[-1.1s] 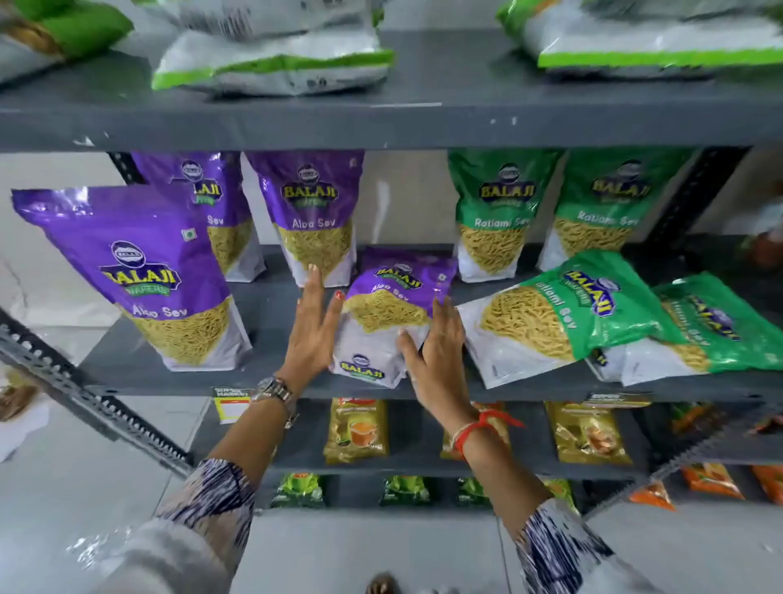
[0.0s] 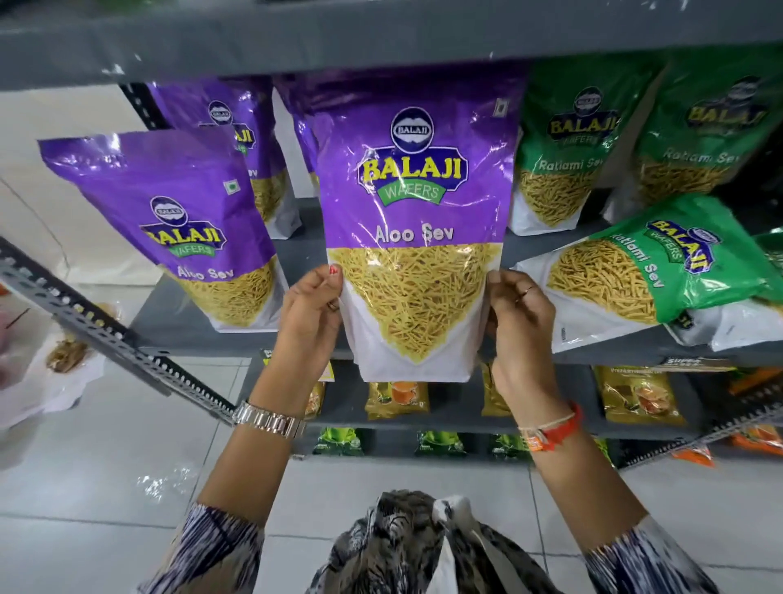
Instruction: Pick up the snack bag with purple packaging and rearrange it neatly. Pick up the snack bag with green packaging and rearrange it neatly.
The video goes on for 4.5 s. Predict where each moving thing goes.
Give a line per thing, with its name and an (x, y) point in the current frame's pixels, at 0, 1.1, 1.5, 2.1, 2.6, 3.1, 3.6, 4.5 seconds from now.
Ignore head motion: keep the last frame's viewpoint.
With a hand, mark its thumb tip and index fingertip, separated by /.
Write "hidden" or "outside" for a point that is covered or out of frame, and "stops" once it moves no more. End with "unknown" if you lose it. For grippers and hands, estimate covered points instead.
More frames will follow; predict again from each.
purple Aloo Sev snack bag: (412, 227) (348, 234) stops
green Ratlami Sev snack bag: (642, 272) (642, 272) (628, 276) (643, 279) (660, 234) (585, 223) (606, 216) (606, 216)
left hand: (342, 276)/(347, 277) (396, 300)/(388, 293) (560, 228)/(563, 236) (574, 270)/(574, 279) (543, 283)/(565, 280) (507, 260)/(523, 257) (613, 284)/(596, 277) (701, 270)/(704, 276)
right hand: (492, 281)/(486, 274) (530, 285)/(548, 275) (627, 320)/(628, 320) (688, 316)/(677, 307) (717, 284)/(707, 266) (643, 254)/(631, 241) (754, 289)/(765, 275) outside

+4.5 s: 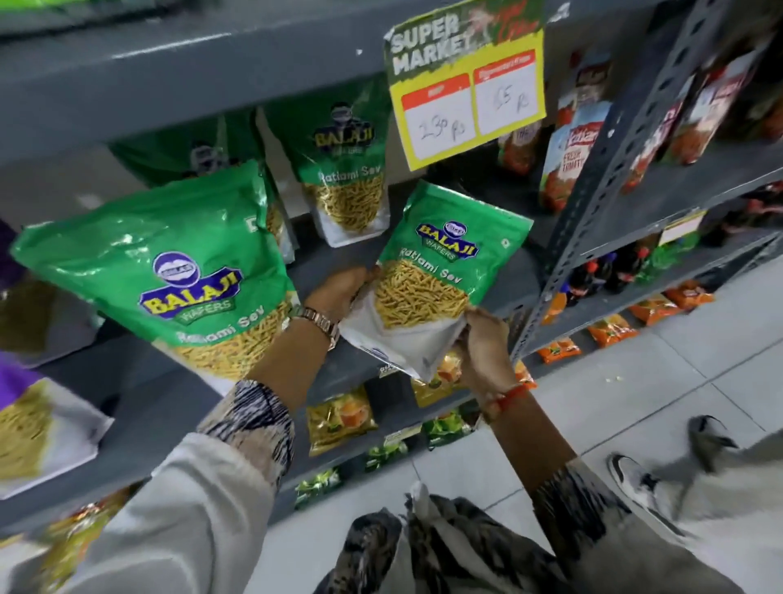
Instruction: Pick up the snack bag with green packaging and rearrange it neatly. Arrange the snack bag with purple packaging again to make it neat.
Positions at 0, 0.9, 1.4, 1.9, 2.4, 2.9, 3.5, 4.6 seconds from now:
purple Aloo Sev snack bag: (37, 426) (37, 426) (37, 426) (37, 426) (37, 426) (37, 426) (37, 426) outside
green Ratlami Sev snack bag: (190, 288) (190, 288) (190, 288) (190, 288) (190, 288) (210, 291) (227, 286) (227, 286)
green Ratlami Sev snack bag: (434, 279) (401, 239) (397, 237) (389, 232) stops
left hand: (381, 277)/(388, 281) (345, 301)/(340, 303) (354, 282)/(361, 261) (341, 279)/(342, 263) (163, 389)/(164, 374) (186, 336)/(176, 321) (103, 429)/(103, 407) outside
right hand: (465, 312)/(464, 319) (469, 266)/(457, 263) (451, 250)/(436, 245) (448, 246)/(436, 250) (335, 335)/(331, 325) (276, 311)/(290, 296) (252, 389)/(255, 378) outside/(42, 394)

